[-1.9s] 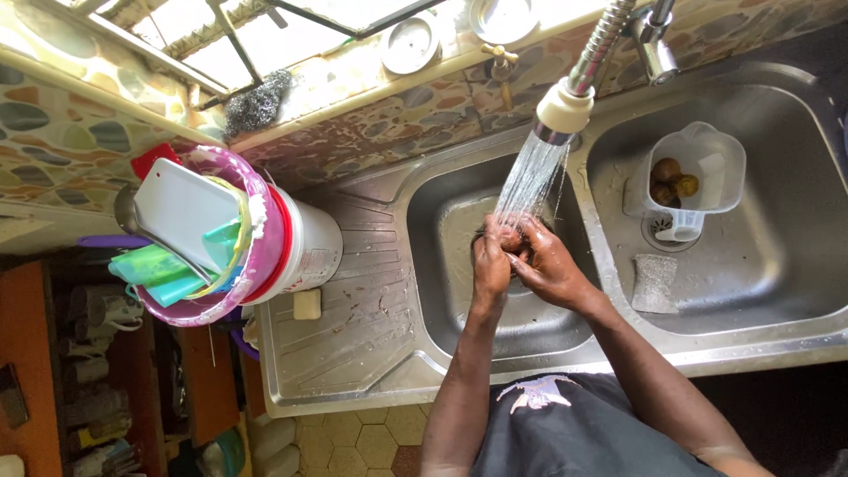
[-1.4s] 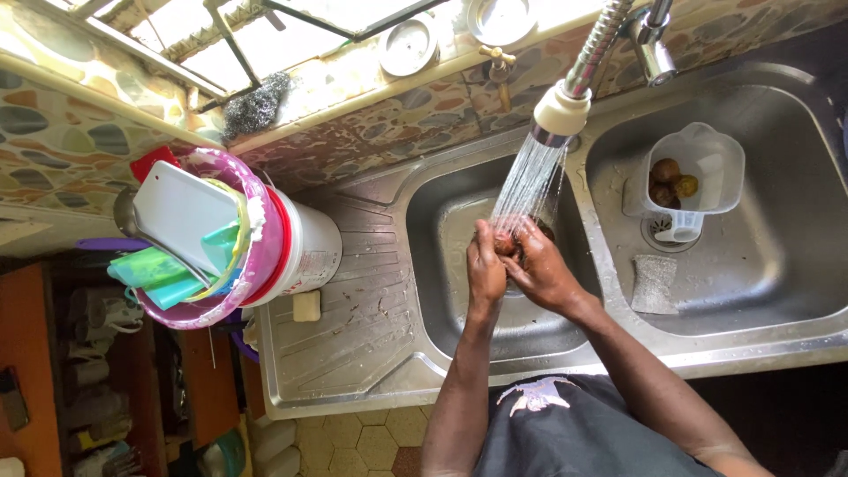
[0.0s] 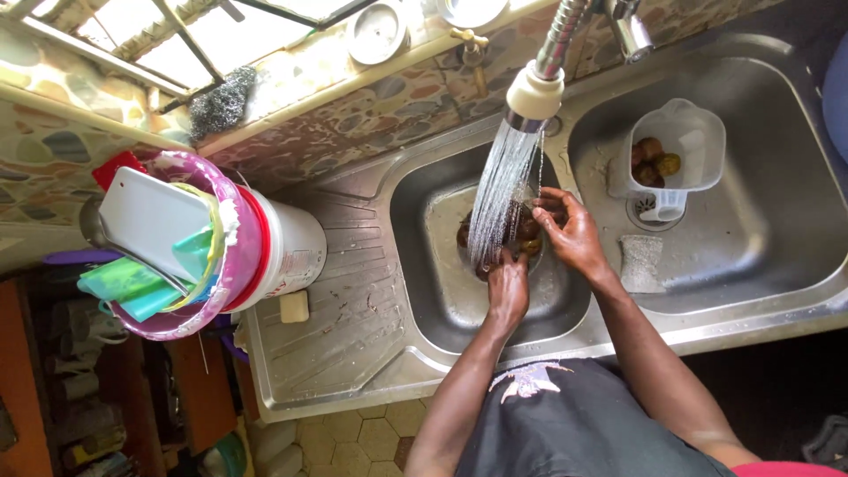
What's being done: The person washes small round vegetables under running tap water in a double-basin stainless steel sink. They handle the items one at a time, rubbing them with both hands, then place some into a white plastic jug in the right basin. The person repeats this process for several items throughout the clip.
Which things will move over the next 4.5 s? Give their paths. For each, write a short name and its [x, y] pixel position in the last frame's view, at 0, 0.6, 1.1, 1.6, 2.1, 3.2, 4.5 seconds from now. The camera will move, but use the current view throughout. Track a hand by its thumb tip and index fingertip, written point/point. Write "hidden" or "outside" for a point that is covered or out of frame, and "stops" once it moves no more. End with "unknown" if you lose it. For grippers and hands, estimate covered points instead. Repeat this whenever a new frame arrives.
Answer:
dark purple round vegetable: hidden hidden hidden [485, 257] [488, 225] [498, 232] [489, 226]
left hand: [522, 267]/[526, 262] [525, 265]/[515, 271] [518, 273]/[510, 276] [474, 235]/[477, 229] [469, 217]/[496, 219] [478, 238]/[482, 223] [489, 227]/[483, 218]
right hand: [532, 210]/[540, 188] [531, 214]/[533, 197] [528, 215]/[529, 201] [504, 225]/[497, 217] [476, 238]/[465, 208] [512, 207]/[503, 201] [493, 217]/[479, 212]

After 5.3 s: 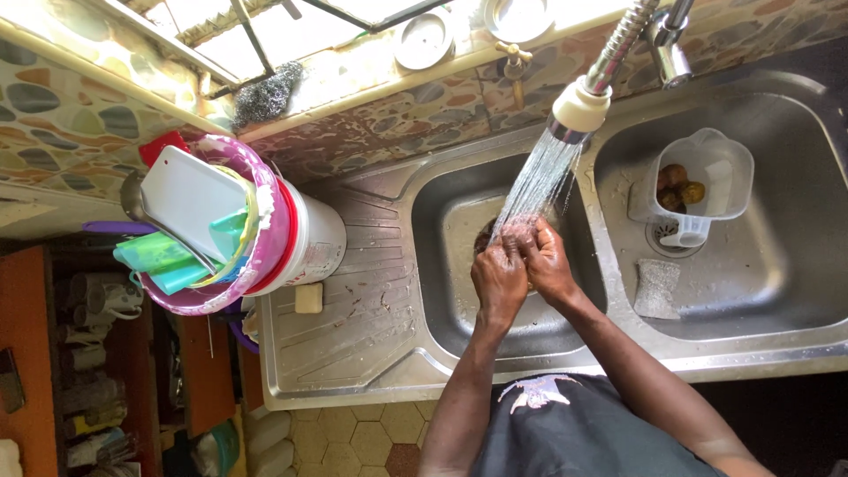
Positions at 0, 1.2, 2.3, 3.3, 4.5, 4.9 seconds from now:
dark purple round vegetable: [518, 238] [523, 241] [514, 237] [530, 241] [620, 209] [716, 183]
left hand: [509, 231]/[513, 251] [514, 227]/[518, 255] [422, 264]/[432, 257] [367, 296]/[367, 296] [439, 270]/[439, 256] [436, 268]/[436, 260]
right hand: [515, 227]/[509, 227] [541, 213]/[522, 225] [528, 222]/[509, 220] [536, 224]/[512, 225] [603, 224]/[631, 195] [704, 190]/[738, 170]

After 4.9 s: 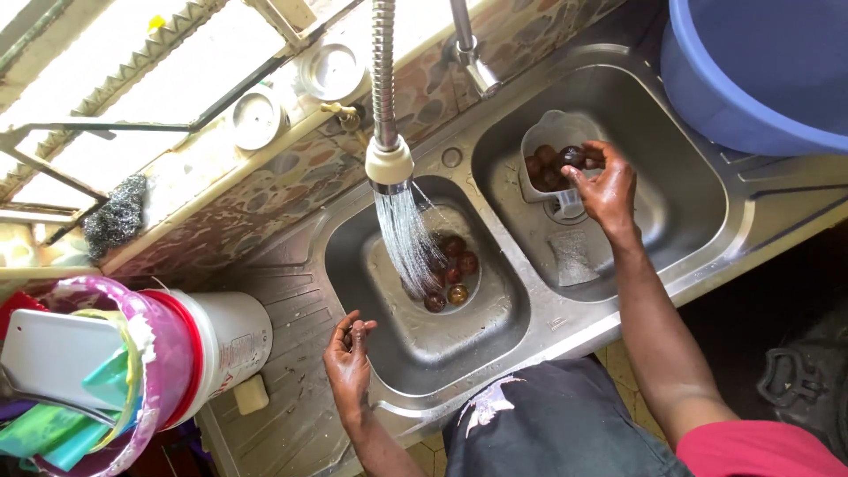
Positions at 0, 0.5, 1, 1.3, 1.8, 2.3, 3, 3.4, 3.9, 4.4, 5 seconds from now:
dark purple round vegetable: [571, 158] [557, 184] stops
yellow-brown round vegetable: [458, 294] [458, 294] [457, 294] [457, 294] [410, 267] [417, 265] [406, 271] [427, 262] [410, 276] [422, 266] [416, 275]
left hand: [358, 323]/[359, 313] [399, 308]/[398, 297] [475, 287]/[458, 297] [465, 290]/[463, 309] [396, 264]/[402, 249] [394, 270]/[405, 257] [408, 266]/[417, 260] [420, 255]/[436, 262] [392, 267]/[417, 267] [417, 261]/[406, 252] [394, 265]/[428, 265]
right hand: [563, 167]/[582, 141] [499, 220]/[502, 231] [471, 228]/[471, 238] [457, 241]/[456, 244] [401, 267]/[387, 260] [425, 244]/[415, 274] [409, 260]/[388, 271] [419, 248]/[409, 261] [408, 271]/[385, 261] [426, 247]/[417, 260] [405, 263]/[395, 284]

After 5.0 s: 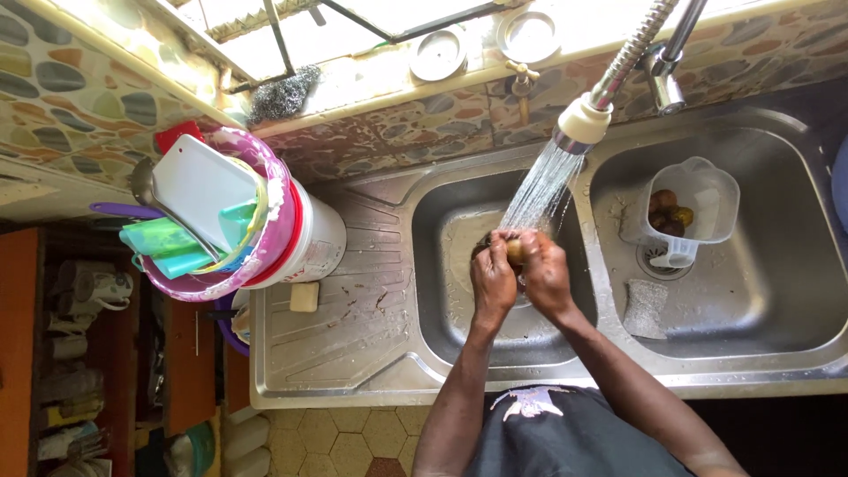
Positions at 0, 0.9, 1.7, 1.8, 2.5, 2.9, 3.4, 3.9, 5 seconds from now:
yellow-brown round vegetable: [514, 249] [523, 252] [516, 243] [519, 241] [511, 248] [513, 242] [523, 247] [494, 241] [530, 241]
left hand: [498, 231]/[523, 247] [503, 237]/[536, 249] [510, 234]/[516, 230] [508, 237]/[521, 232] [486, 229]/[510, 236] [494, 223]/[515, 239] [519, 234]/[526, 246] [511, 228]/[503, 224] [515, 254]/[515, 258]
right hand: [516, 231]/[495, 248] [527, 222]/[507, 235] [522, 222]/[506, 238] [532, 231]/[517, 236] [517, 235]/[502, 239] [519, 232]/[498, 235] [534, 233]/[512, 240] [513, 251]/[496, 230] [522, 238]/[521, 230]

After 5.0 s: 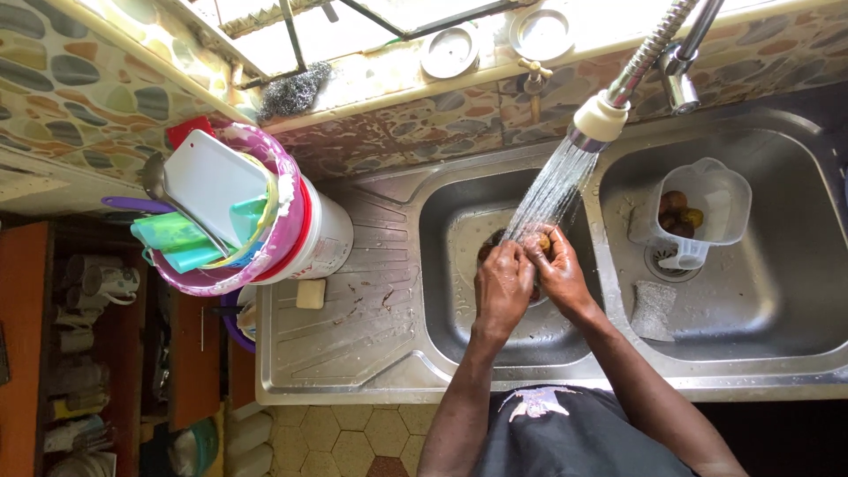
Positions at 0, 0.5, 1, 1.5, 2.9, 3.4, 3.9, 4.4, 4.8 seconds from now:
yellow-brown round vegetable: [538, 242] [530, 253] [526, 255] [523, 250] [601, 223] [698, 201] stops
left hand: [523, 255]/[522, 259] [520, 256]/[523, 265] [480, 249]/[482, 255] [379, 305]/[377, 309] [496, 247]/[506, 245] [486, 241]/[494, 243] [483, 260]/[488, 256] [525, 284]/[518, 282] [510, 273]/[487, 261]
right hand: [529, 239]/[529, 231] [527, 240]/[524, 249] [531, 239]/[517, 244] [533, 235]/[516, 236] [583, 228]/[597, 212] [696, 205]/[720, 199] [571, 239]/[561, 237] [571, 238]/[563, 235] [566, 242]/[567, 230]

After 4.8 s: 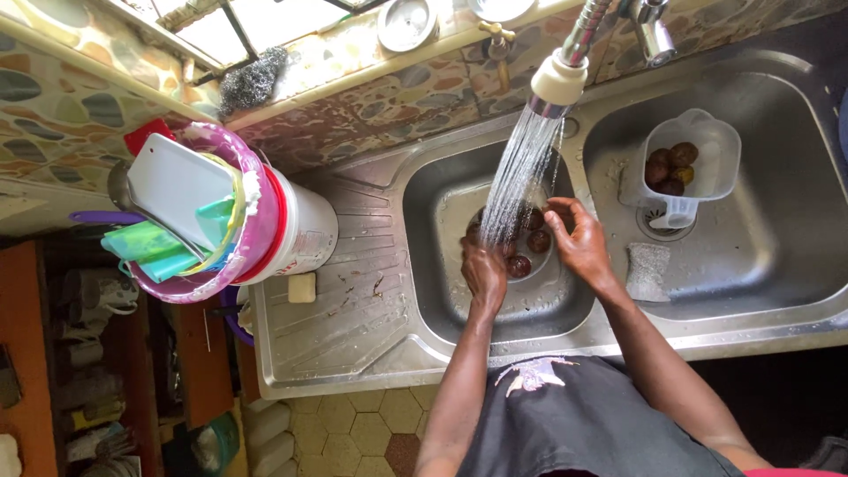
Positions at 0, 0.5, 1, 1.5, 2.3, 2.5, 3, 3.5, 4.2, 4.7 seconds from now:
clear round plastic tub with blue label: [509, 242] [504, 244] [492, 251] [472, 239] [401, 227] [401, 231] [503, 251] [501, 252] stops
dark reddish round vegetable: hidden hidden hidden hidden hidden hidden hidden hidden [530, 254] [510, 257]
left hand: [498, 248]/[474, 238] [489, 260]/[494, 269] [472, 260]/[476, 264] [468, 256]/[445, 241] [418, 256]/[386, 228] [413, 256]/[382, 229] [475, 267]/[477, 257] [469, 264]/[464, 251] [470, 266]/[468, 259] [500, 246]/[510, 247]
right hand: [549, 212]/[550, 199] [499, 240]/[507, 211] [500, 252]/[512, 228] [472, 247]/[487, 226] [390, 246]/[439, 189] [401, 233]/[434, 188] [527, 231]/[532, 216] [549, 246]/[539, 232] [528, 255]/[528, 242] [513, 245]/[519, 249]

